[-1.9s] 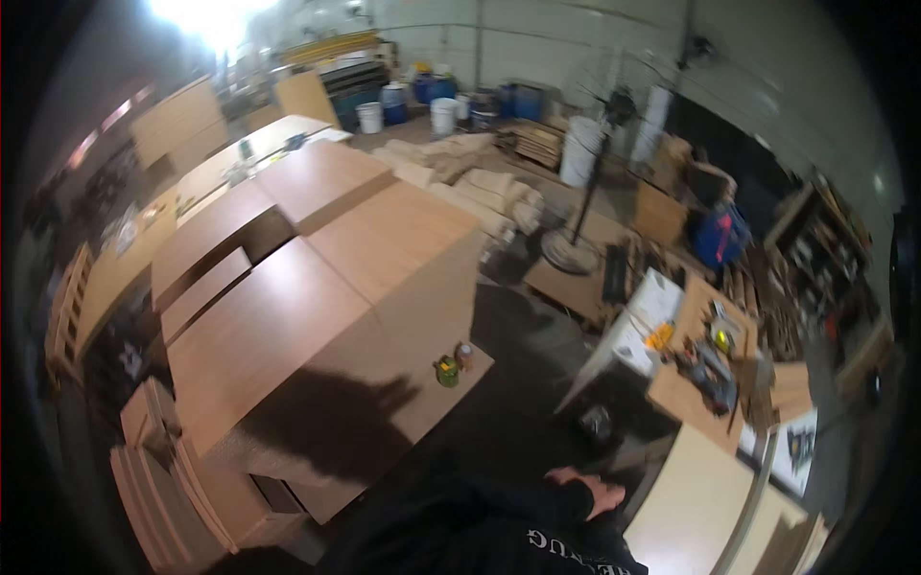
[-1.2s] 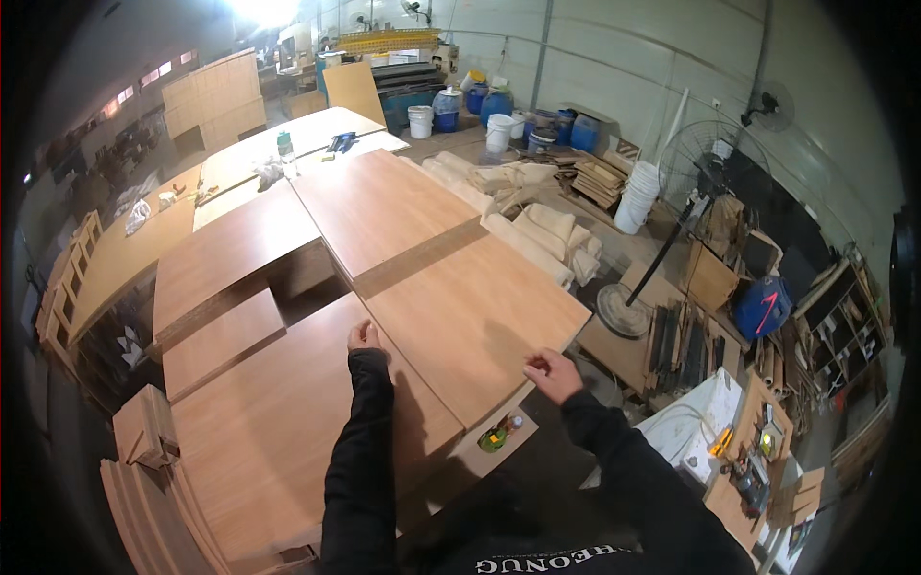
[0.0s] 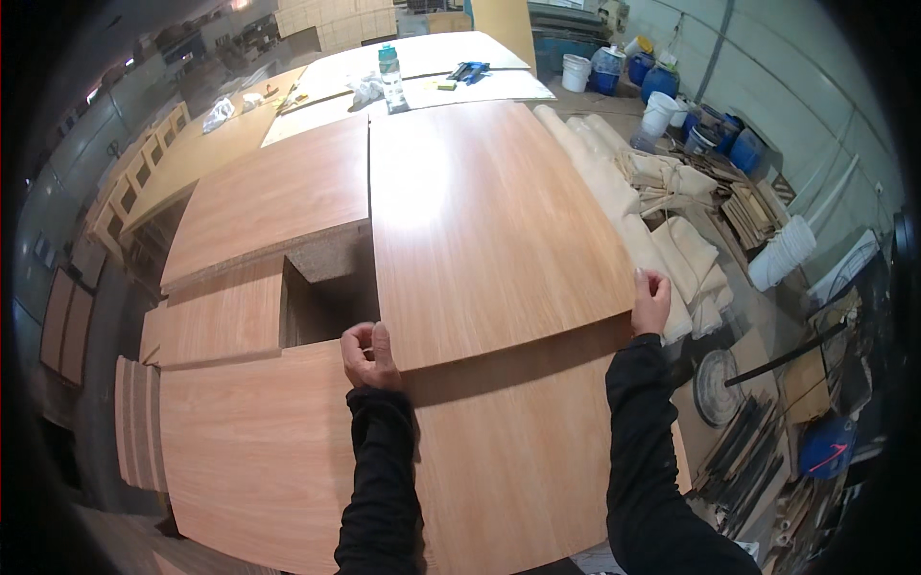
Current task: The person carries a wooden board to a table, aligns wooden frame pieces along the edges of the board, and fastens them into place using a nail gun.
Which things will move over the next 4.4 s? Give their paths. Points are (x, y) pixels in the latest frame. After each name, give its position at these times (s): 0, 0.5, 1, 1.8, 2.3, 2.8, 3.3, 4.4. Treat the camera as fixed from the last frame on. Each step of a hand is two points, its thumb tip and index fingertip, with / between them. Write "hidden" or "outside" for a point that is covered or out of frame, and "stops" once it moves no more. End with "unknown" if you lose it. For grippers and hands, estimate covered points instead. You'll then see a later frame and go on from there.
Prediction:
large wooden board: (489, 230) (488, 235) (476, 234) (480, 231) (490, 228) (479, 225) (478, 221) (499, 248)
left hand: (382, 326)/(376, 335) (422, 337)/(389, 300) (435, 326)/(390, 288) (395, 321)/(395, 309) (396, 335)/(391, 315) (411, 322)/(383, 308) (420, 325)/(395, 303) (423, 346)/(409, 330)
right hand: (639, 271)/(644, 277) (619, 263)/(625, 247) (636, 255)/(625, 243) (647, 246)/(643, 230) (657, 245)/(647, 237) (646, 247)/(627, 244) (645, 251)/(626, 240) (639, 277)/(635, 272)

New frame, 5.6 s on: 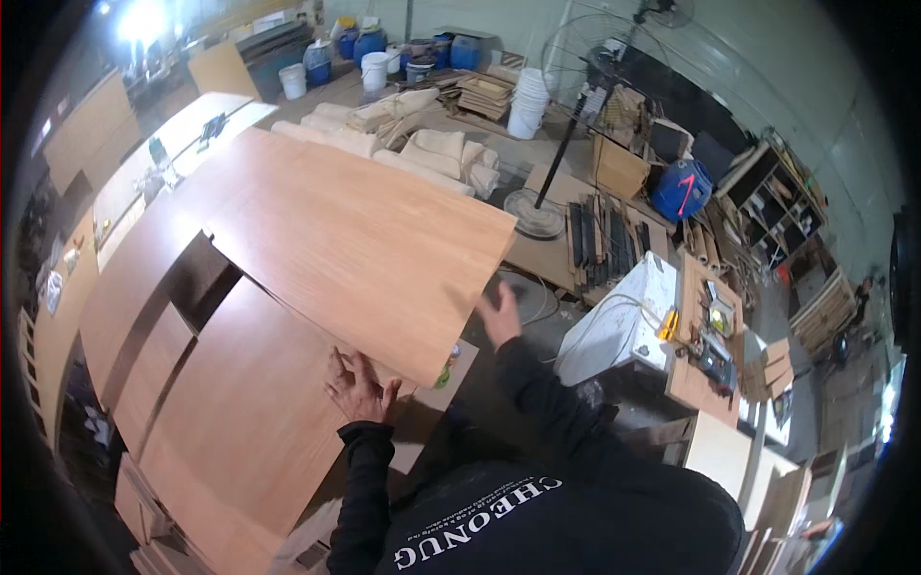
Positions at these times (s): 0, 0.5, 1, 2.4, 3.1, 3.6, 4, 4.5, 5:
large wooden board: (367, 244) (378, 258) (601, 461) (631, 572) outside (626, 570) stops
left hand: (396, 377)/(352, 350) (379, 422)/(386, 410) (496, 476)/(516, 448) (680, 488)/(689, 479) (733, 530)/(747, 528) (715, 524)/(725, 522) (705, 474)/(720, 478) (717, 495)/(733, 484) (718, 490)/(725, 472)
right hand: (473, 298)/(502, 283) (473, 361)/(489, 351) outside outside (669, 570)/outside (667, 573)/outside (679, 573)/outside outside outside

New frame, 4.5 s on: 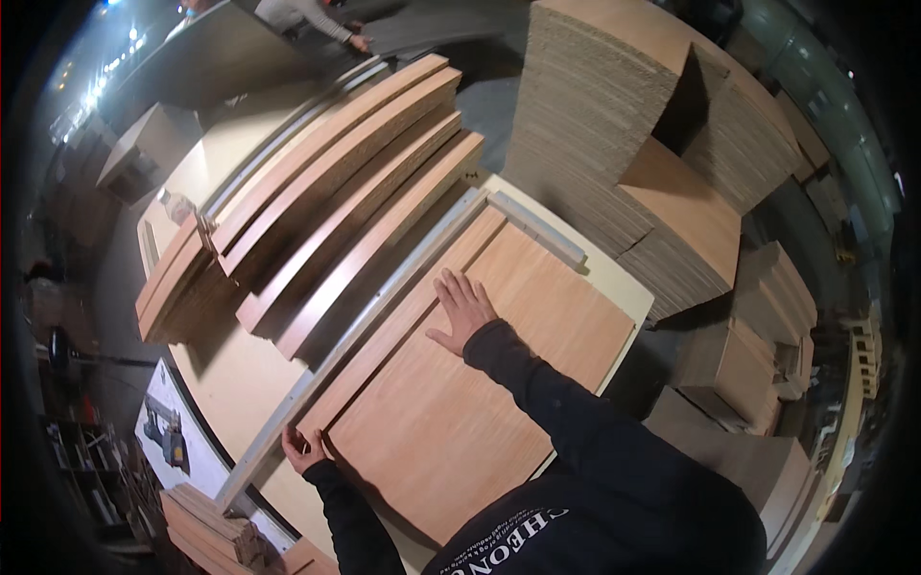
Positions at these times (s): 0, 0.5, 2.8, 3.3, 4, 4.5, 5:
gray nail gun with red trim: outside outside outside outside (286, 463) (289, 453) (349, 520)
left hand: (316, 429)/(284, 426) (307, 425)/(286, 436) (336, 483)/(317, 486) outside (300, 479)/(293, 461) (301, 466)/(299, 451) (355, 522)/(343, 507)
right hand: (433, 331)/(441, 282) (542, 414)/(538, 369) (358, 390)/(326, 353) (351, 392)/(322, 353) (352, 395)/(327, 357) stops

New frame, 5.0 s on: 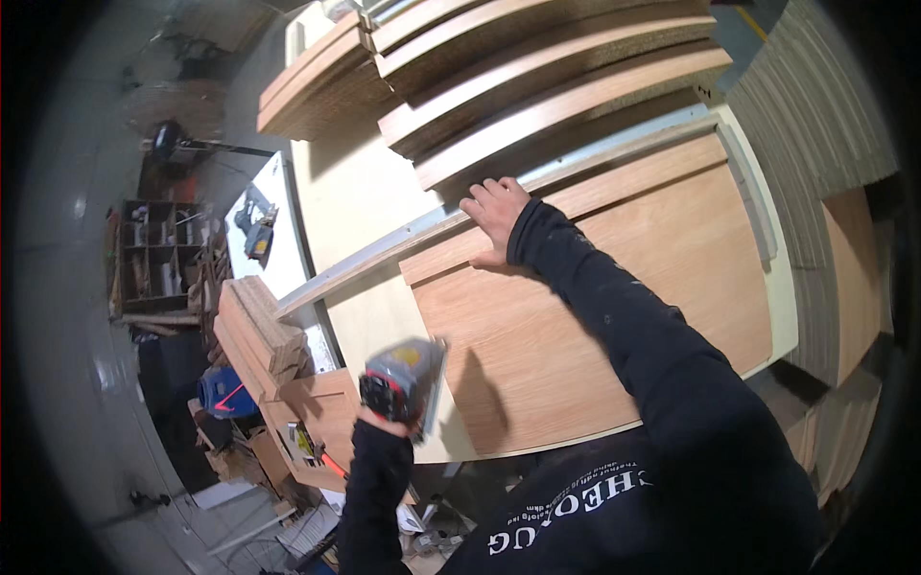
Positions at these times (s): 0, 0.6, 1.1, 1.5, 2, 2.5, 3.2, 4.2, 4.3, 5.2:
gray nail gun with red trim: (403, 381) (467, 328) (480, 253) (494, 254) (618, 192) (606, 205) (443, 462) (420, 452) (412, 454) (389, 465)
left hand: (407, 384)/(405, 362) (460, 338)/(452, 323) (470, 278)/(464, 266) (475, 283)/(471, 248) (573, 226)/(574, 202) (578, 226)/(578, 208) (476, 451)/(449, 435) (441, 478)/(406, 456) (426, 482)/(405, 464) (319, 433)/(318, 431)
right hand: (483, 257)/(475, 201) (623, 249)/(630, 190) (621, 255)/(626, 193) (617, 255)/(636, 189) (626, 218)/(621, 186) (635, 216)/(629, 190) (625, 249)/(637, 205) (458, 433)/(452, 442) (445, 436)/(440, 443) (422, 466)/(431, 459)

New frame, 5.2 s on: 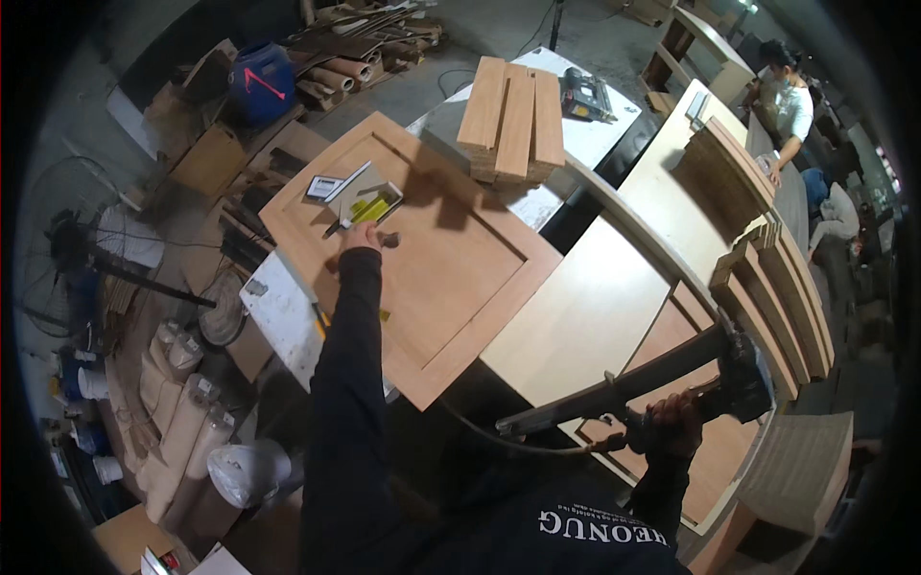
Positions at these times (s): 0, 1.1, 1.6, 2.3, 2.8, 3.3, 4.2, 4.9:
gray nail gun with red trim: (691, 385) (677, 385) (690, 386) (701, 386) (699, 396) (690, 398) (689, 390) (666, 398)
yellowish strip of nails: (368, 211) (376, 217) (391, 182) (695, 344) (690, 352) (686, 357) (666, 341) hidden
left hand: (372, 228)/(371, 225) (369, 224)/(357, 223) (385, 180)/(391, 178) (675, 348)/(681, 340) (669, 361)/(672, 356) (662, 366)/(677, 342) (515, 330)/(537, 320) (592, 350)/(586, 303)
right hand: (691, 406)/(682, 407) (639, 417)/(641, 410) (651, 406)/(656, 398) (645, 402)/(644, 391) (642, 408)/(638, 402) (636, 406)/(627, 413) (643, 398)/(637, 404) (619, 405)/(611, 407)

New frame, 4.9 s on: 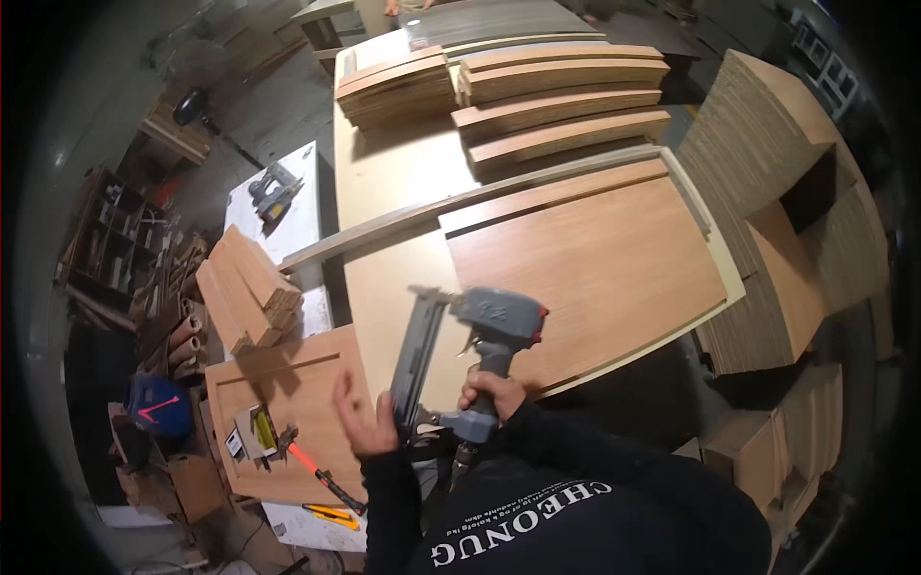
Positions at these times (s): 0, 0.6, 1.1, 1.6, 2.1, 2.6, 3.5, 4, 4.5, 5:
long wooden frame strip: (557, 191) (557, 191) (570, 194) (560, 203) (555, 205) (550, 200) (557, 195) (558, 195) (568, 193) (584, 184)
gray nail gun with red trim: (472, 348) (384, 370) (410, 334) (414, 318) (414, 318) (414, 318) (429, 231) (431, 229) (450, 269) (528, 207)
left hand: (373, 396)/(341, 372) (393, 395)/(380, 381) (412, 363)/(381, 339) (430, 247)/(414, 245) (448, 254)/(425, 245) (416, 388)/(384, 357) (420, 259)/(428, 243) (422, 258)/(426, 237) (439, 286)/(433, 264) (513, 239)/(507, 230)
right hand: (469, 378)/(469, 384) (538, 267)/(551, 226) (548, 213)/(553, 168) (526, 216)/(530, 174) (528, 219)/(535, 179) (529, 215)/(536, 173) (526, 215)/(533, 176) (526, 215)/(533, 175) (524, 214)/(526, 176) (618, 226)/(619, 184)

